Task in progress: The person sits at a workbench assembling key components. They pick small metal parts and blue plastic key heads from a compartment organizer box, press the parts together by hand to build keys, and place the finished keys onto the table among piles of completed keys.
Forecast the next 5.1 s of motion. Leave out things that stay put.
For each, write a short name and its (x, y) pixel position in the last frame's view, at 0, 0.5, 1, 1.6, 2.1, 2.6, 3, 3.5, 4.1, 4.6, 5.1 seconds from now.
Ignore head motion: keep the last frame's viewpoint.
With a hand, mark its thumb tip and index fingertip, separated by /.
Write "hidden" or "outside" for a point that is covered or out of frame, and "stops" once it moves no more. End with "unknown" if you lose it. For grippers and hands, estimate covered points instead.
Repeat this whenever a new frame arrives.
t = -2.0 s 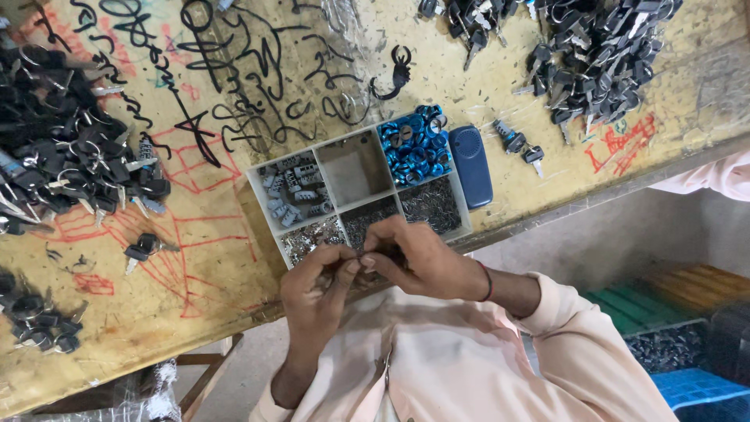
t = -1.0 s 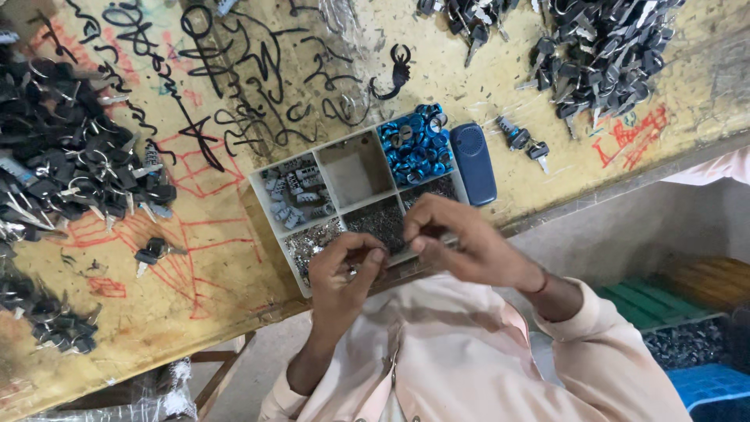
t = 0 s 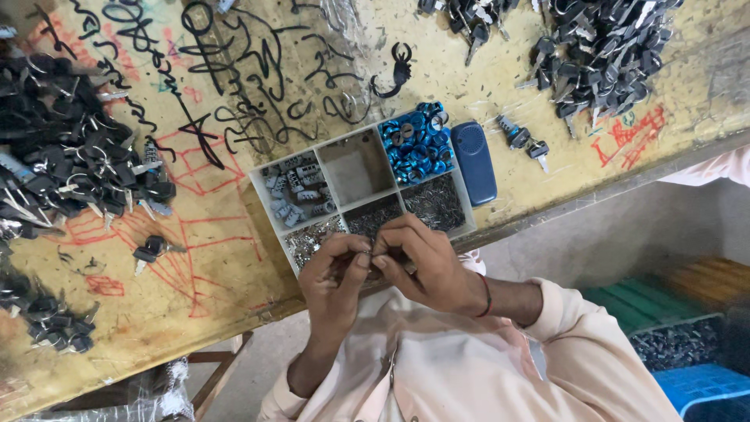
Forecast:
grey lock cylinder: hidden hidden hidden hidden hidden hidden (324, 182) (373, 225) (396, 226) (391, 230) (384, 236)
left hand: (363, 256)/(363, 248) (364, 258)/(361, 251) (361, 257)/(359, 251) (360, 267)/(363, 267) (375, 266)/(377, 264) (369, 259)/(372, 257) (362, 262)/(364, 259) (351, 256)/(357, 251) (385, 240)/(386, 241) (376, 241)/(374, 243) (373, 243)/(370, 243)
right hand: (377, 258)/(381, 240) (376, 260)/(381, 242) (375, 258)/(378, 242) (373, 275)/(366, 264) (405, 182)/(395, 169) (325, 183)/(326, 171) (333, 198)/(323, 176) (385, 232)/(369, 216) (408, 228)/(395, 209) (401, 236)/(385, 214) (400, 233)/(381, 215)

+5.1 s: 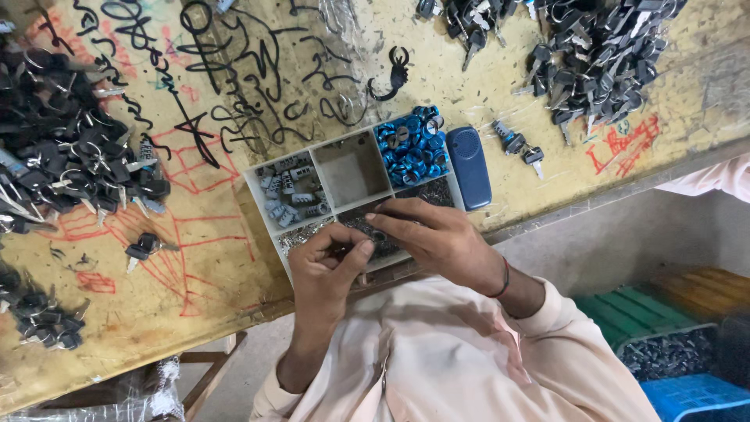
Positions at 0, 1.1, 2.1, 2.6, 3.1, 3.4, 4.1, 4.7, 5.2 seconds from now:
black keys on ring with lock cylinder: (519, 147) (519, 147) (519, 147) (519, 147) (519, 147) (519, 147) (519, 147) (525, 159) (405, 232)
grey lock cylinder: (377, 238) (366, 244) hidden hidden (397, 234) (395, 239) (387, 258) (377, 245) (382, 256)
shiny blue cap: hidden hidden hidden (437, 129) (408, 229) (405, 239) (396, 259) (384, 246) (390, 255)
left hand: (367, 245)/(364, 245) (358, 244)/(354, 250) (378, 248)/(377, 239) (382, 251)/(381, 244) (385, 265)/(393, 245) (390, 264)/(390, 249) (386, 265)/(389, 248) (384, 251)/(384, 236) (377, 260)/(377, 241)
right hand: (394, 236)/(375, 217) (392, 243)/(372, 229) (415, 147)/(410, 129) (442, 141)/(445, 135) (422, 237)/(409, 215) (420, 239)/(408, 230) (438, 228)/(427, 195) (522, 171)/(531, 155) (404, 249)/(424, 227)

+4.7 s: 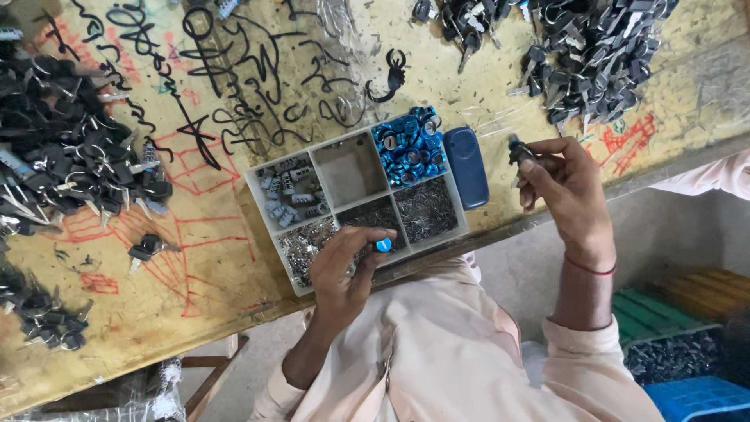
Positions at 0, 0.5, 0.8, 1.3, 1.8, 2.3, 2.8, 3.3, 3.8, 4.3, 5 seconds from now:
black keys on ring with lock cylinder: (521, 158) (403, 230) (402, 231) (366, 230) hidden hidden hidden hidden hidden hidden hidden
left hand: (383, 250)/(382, 235) (376, 260)/(376, 241) (371, 258)/(371, 239) (370, 257)/(367, 237) (331, 267)/(334, 263) (332, 257)/(323, 255) (329, 263)/(322, 257) (334, 264)/(328, 254) (365, 248)/(362, 238) (362, 250)/(363, 236) (361, 252)/(360, 245)
right hand: (520, 171)/(528, 155) (403, 248)/(422, 226) (400, 247)/(416, 231) (379, 285)/(378, 234) (381, 219)/(379, 162) (386, 250)/(377, 232) (385, 250)/(373, 232) (373, 242)/(368, 231) (380, 245)/(380, 236) (381, 243)/(380, 239) (379, 252)/(380, 231)

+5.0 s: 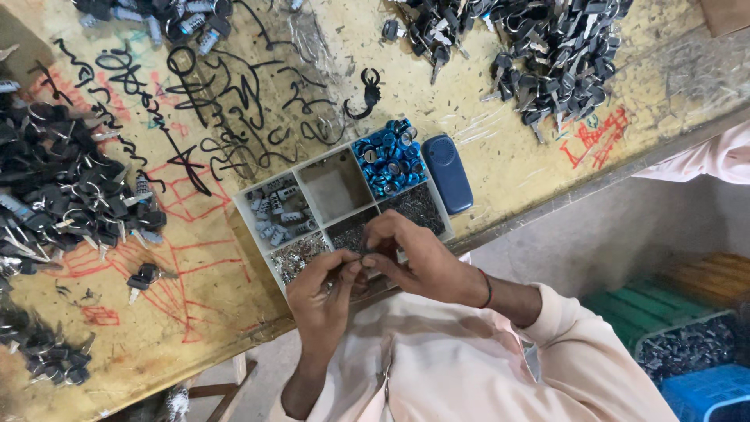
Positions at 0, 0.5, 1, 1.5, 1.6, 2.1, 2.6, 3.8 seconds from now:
left hand: (355, 264)/(353, 258) (362, 262)/(365, 258) (367, 265)/(367, 261) (356, 256)/(359, 248) (354, 257)/(356, 248) (353, 263)/(352, 254) (358, 262)/(356, 254) (363, 282)/(364, 279)
right hand: (371, 262)/(370, 242) (428, 226)/(431, 217) (417, 223)/(417, 211) (372, 257)/(377, 236) (368, 259)/(374, 240) (367, 264)/(370, 248) (372, 259)/(375, 248) (383, 251)/(354, 239)

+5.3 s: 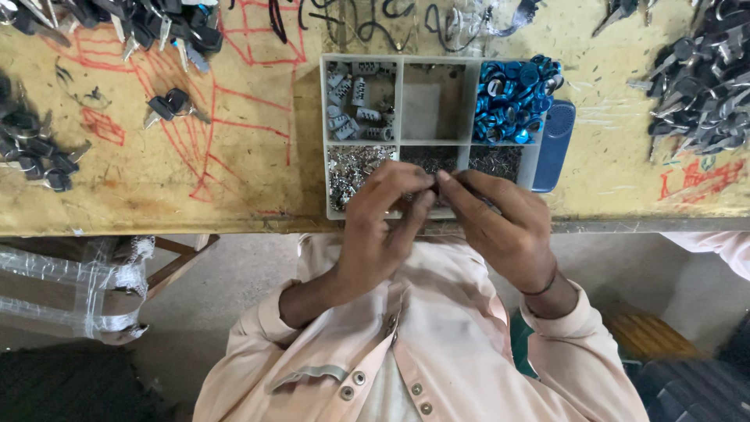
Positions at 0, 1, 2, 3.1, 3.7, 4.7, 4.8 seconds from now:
grey lock cylinder: (435, 182) (452, 194) (423, 188) (429, 189) (426, 200) (480, 237) (481, 239)
shiny blue cap: hidden (461, 197) (432, 187) (438, 190) (436, 200) (481, 245) (483, 246)
pair of black keys on ring: hidden hidden hidden (659, 109) (481, 215) (504, 208) (507, 201)
pair of black keys on ring: hidden hidden hidden (612, 87) (628, 101) stops
left hand: (434, 207)/(424, 195) (429, 218)/(445, 203) (422, 195)/(427, 177) (418, 196)/(423, 177) (404, 195)/(415, 182) (464, 246)/(480, 230) (464, 248)/(480, 234)
right hand: (458, 205)/(445, 182) (474, 210)/(462, 188) (629, 62)/(646, 41) (687, 80)/(691, 83) (497, 216)/(487, 194) (519, 201)/(535, 147) (531, 201)/(539, 138)

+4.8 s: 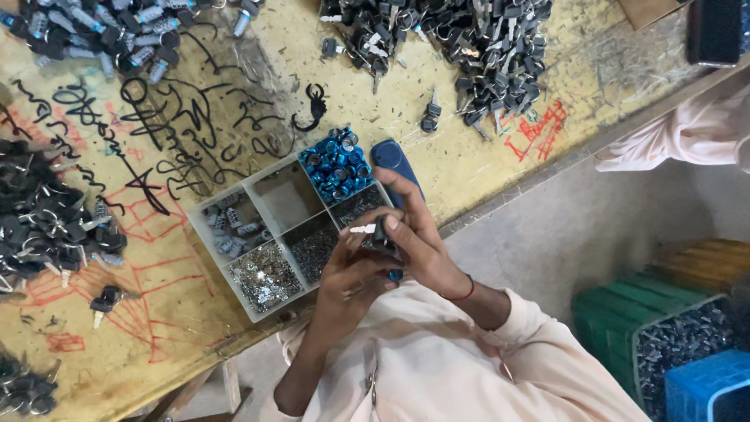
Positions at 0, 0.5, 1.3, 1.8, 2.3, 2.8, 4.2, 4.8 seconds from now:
grey lock cylinder: (388, 271) (375, 272) hidden hidden (428, 170) stops
shiny blue cap: (393, 275) (380, 279) hidden hidden (434, 173) stops
pair of black keys on ring: (376, 233) (361, 234) hidden hidden (449, 180) stops
left hand: (393, 285)/(395, 267) (378, 289)/(383, 271) (345, 288)/(344, 266) (287, 280)/(281, 275) (286, 285)/(280, 281) (316, 276)/(315, 268) (334, 276)/(334, 267) (340, 271)/(338, 264)
right hand: (391, 223)/(378, 176) (371, 217)/(358, 173) (362, 290)/(321, 253) (399, 191)/(394, 179) (344, 263)/(335, 251) (324, 273)/(324, 267) (366, 245)/(367, 233) (360, 249)/(361, 236)

